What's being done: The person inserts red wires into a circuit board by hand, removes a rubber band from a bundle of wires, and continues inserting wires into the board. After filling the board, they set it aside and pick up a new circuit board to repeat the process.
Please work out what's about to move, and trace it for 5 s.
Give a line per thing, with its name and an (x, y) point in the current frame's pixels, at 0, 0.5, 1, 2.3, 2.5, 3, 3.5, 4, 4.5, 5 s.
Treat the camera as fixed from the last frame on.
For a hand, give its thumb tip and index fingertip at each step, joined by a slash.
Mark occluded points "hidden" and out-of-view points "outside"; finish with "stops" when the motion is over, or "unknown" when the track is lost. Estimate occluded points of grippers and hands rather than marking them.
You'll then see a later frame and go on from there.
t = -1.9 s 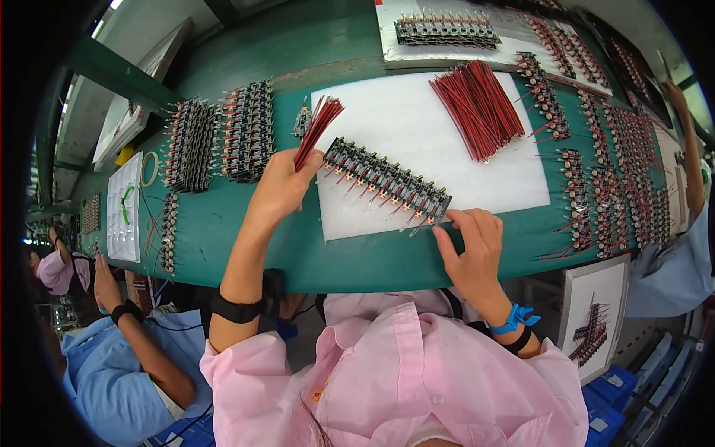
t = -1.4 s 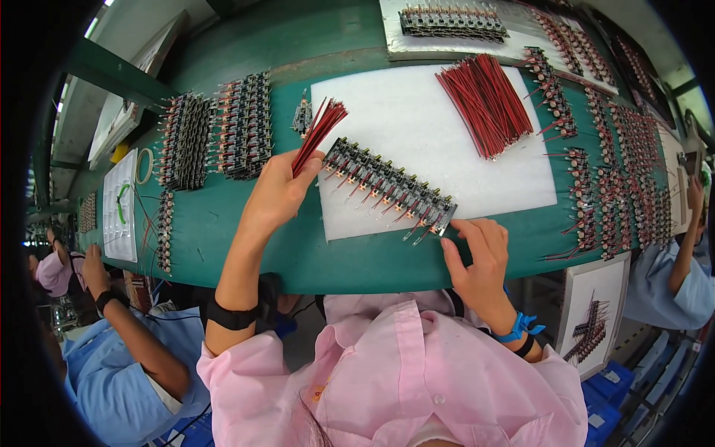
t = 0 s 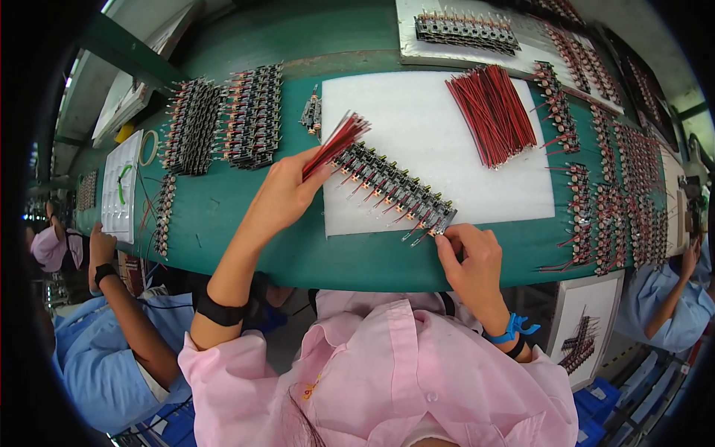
bundle of red wires: (332, 148) (337, 124) (296, 121) (390, 261) (386, 228) (390, 210) (394, 218) (406, 235) (379, 247) (430, 298)
long black circuit board panel: (394, 188) (396, 181) (394, 166) stops
single red wire: hidden hidden hidden (495, 207) (485, 192) (461, 160) (468, 164) (477, 183) (496, 180) (497, 164)
left hand: (332, 167)/(332, 154) (335, 148)/(333, 142) (319, 149)/(322, 159) (381, 249)/(373, 262) (392, 235)/(394, 231) (411, 223)/(414, 224) (411, 229)/(412, 227) (413, 239)/(412, 237) (396, 234)/(391, 248) (436, 260)/(402, 263)
right hand: (443, 240)/(451, 243) (436, 239)/(445, 245) (441, 234)/(448, 236) (468, 222)/(467, 220) (449, 212)/(445, 212) (427, 218)/(426, 216) (421, 224)/(428, 225) (428, 236)/(433, 236) (449, 223)/(451, 219) (457, 203)/(462, 202)

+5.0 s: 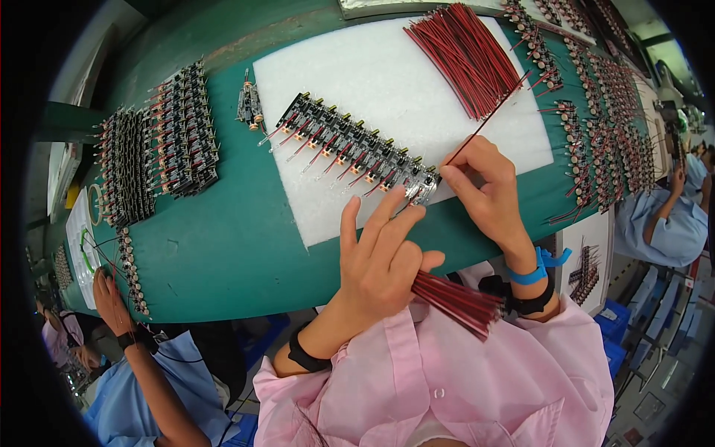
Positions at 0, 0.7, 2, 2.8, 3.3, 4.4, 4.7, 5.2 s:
bundle of red wires: (445, 296) (448, 284) (468, 273) (454, 268) hidden (475, 271) stops
single red wire: (488, 117) (488, 120) (506, 116) (488, 109) (493, 113) (512, 125) (518, 132) (518, 130)
left hand: (441, 249)/(401, 261) (436, 240)/(402, 254) (453, 238)/(425, 247) (441, 236)/(418, 246) unknown
right hand: (448, 171)/(454, 169) (451, 170)/(460, 170) (463, 160)/(472, 160) (456, 161)/(464, 161) (456, 161)/(463, 159) (464, 163)/(474, 165) stops

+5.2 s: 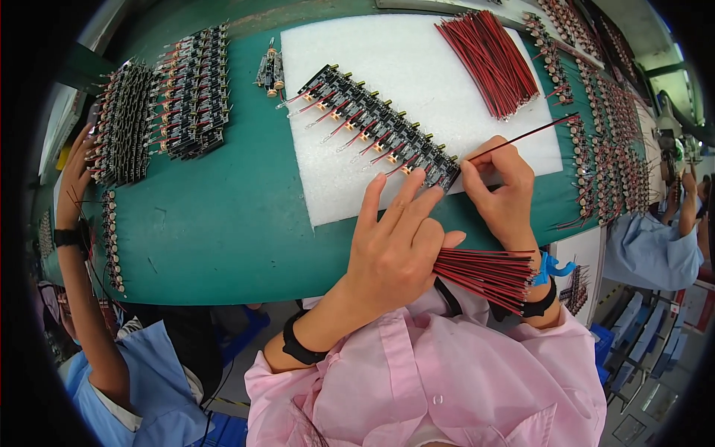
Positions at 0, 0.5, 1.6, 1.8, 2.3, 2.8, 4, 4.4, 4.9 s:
bundle of red wires: (473, 270) (476, 271) (480, 271) (481, 271) (478, 268) (479, 268) (368, 128) (359, 131) (397, 135)
single red wire: (522, 136) (524, 158) (526, 159) (527, 162) (522, 157) (521, 157) (442, 244) stops
single red wire: hidden hidden hidden hidden hidden hidden hidden (406, 80) (482, 121)
left hand: (456, 234)/(423, 241) (460, 235)/(424, 242) (462, 236)/(426, 243) (452, 233)/(425, 246) (461, 234)/(427, 240) (450, 232)/(425, 244) (395, 124)/(432, 125) (395, 121)/(426, 122) (432, 170)/(433, 172)
right hand: (468, 163)/(475, 163) (467, 164)/(475, 164) (468, 169)/(471, 165) (468, 168)/(471, 164) (468, 166)/(471, 162) (467, 167)/(471, 164) (454, 176)/(450, 170) (452, 166)/(449, 167) (455, 153)/(452, 156)

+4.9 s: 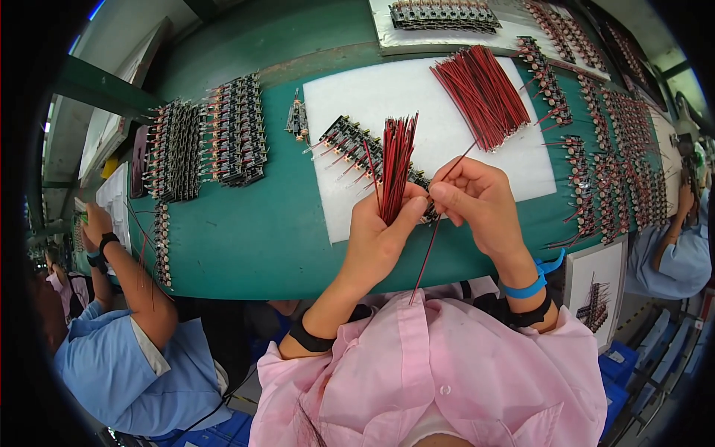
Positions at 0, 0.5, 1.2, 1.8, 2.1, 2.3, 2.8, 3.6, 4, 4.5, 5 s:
bundle of red wires: (394, 173) (399, 181) (341, 219) (367, 221) (379, 225) (387, 229) (397, 227) (334, 166) (321, 157) (362, 162) (372, 173)
single red wire: (460, 159) (468, 128) (475, 135) (477, 137) (481, 139) (483, 142) (463, 164) (388, 239) stops
single red wire: hidden hidden hidden hidden hidden hidden hidden hidden (424, 118) (434, 106) (448, 120)
left hand: (421, 201)/(424, 201) (416, 206)/(417, 208) (372, 212)/(381, 227) (385, 210)/(387, 220) (387, 213)/(388, 215) (391, 215)/(391, 218) (392, 216)/(393, 217) (354, 155)/(385, 152) (357, 166)/(379, 167) (396, 186)/(400, 192) (397, 195)/(399, 194)
right hand: (436, 188)/(436, 189) (427, 203)/(430, 201) (448, 180)/(454, 181) (447, 181)/(458, 185) (447, 182)/(458, 187) (447, 184)/(458, 188) (451, 184)/(454, 181) (402, 182)/(401, 180) (410, 164)/(411, 170) (408, 177)/(414, 180) (410, 195)/(414, 193)

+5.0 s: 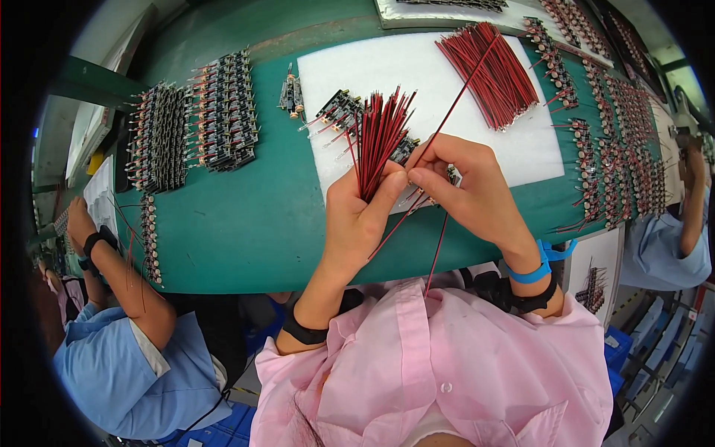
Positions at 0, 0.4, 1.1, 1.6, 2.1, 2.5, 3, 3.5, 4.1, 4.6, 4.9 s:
bundle of red wires: (375, 151) (394, 155) (410, 165) (364, 182) (361, 182) (404, 212) (353, 202) (285, 151) (321, 143) (339, 139) (344, 139)
single red wire: (459, 95) (467, 103) (464, 93) (491, 102) (484, 101) (487, 105) (470, 122) (419, 235) (414, 231) stops
single red wire: hidden hidden hidden hidden hidden hidden hidden hidden hidden (428, 106) (437, 79)
left hand: (404, 175)/(405, 173) (406, 176)/(407, 165) (402, 187)/(409, 172) (374, 185)/(382, 188) (373, 188)/(381, 187) (386, 196)/(380, 188) (362, 180)/(368, 200) (303, 147)/(333, 167) (345, 127)/(379, 117) (383, 158)/(389, 158) (386, 162)/(388, 164)
right hand: (418, 174)/(422, 173) (424, 170)/(426, 169) (424, 177)/(428, 176) (451, 150)/(458, 153) (446, 148)/(454, 153) (447, 150)/(455, 153) (445, 155)/(453, 156) (461, 170)/(445, 159) (383, 164)/(390, 164) (396, 153)/(398, 152) (400, 154)/(402, 155)

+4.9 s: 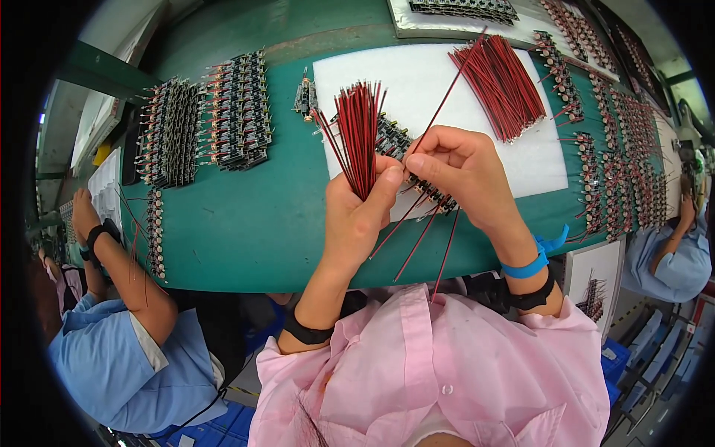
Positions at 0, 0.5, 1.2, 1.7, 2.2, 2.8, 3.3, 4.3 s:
bundle of red wires: (357, 145) (379, 155) (354, 178) (330, 186) (263, 218) (256, 224) (294, 163) (304, 177)
single red wire: (449, 92) (439, 95) (477, 95) (474, 104) (475, 113) (446, 142) (412, 238) (402, 236)
left hand: (398, 169)/(399, 172) (397, 175)/(398, 173) (374, 182)/(375, 190) (361, 180)/(371, 203) (302, 191)/(331, 204) (293, 197)/(324, 206) (302, 158)/(326, 162) (313, 158)/(344, 141)
right hand: (411, 162)/(413, 164) (414, 170)/(416, 173) (447, 150)/(454, 154) (442, 154)/(447, 155) (442, 152)/(450, 155) (444, 157)/(448, 155) (449, 164)/(443, 160) (374, 175)/(382, 179)

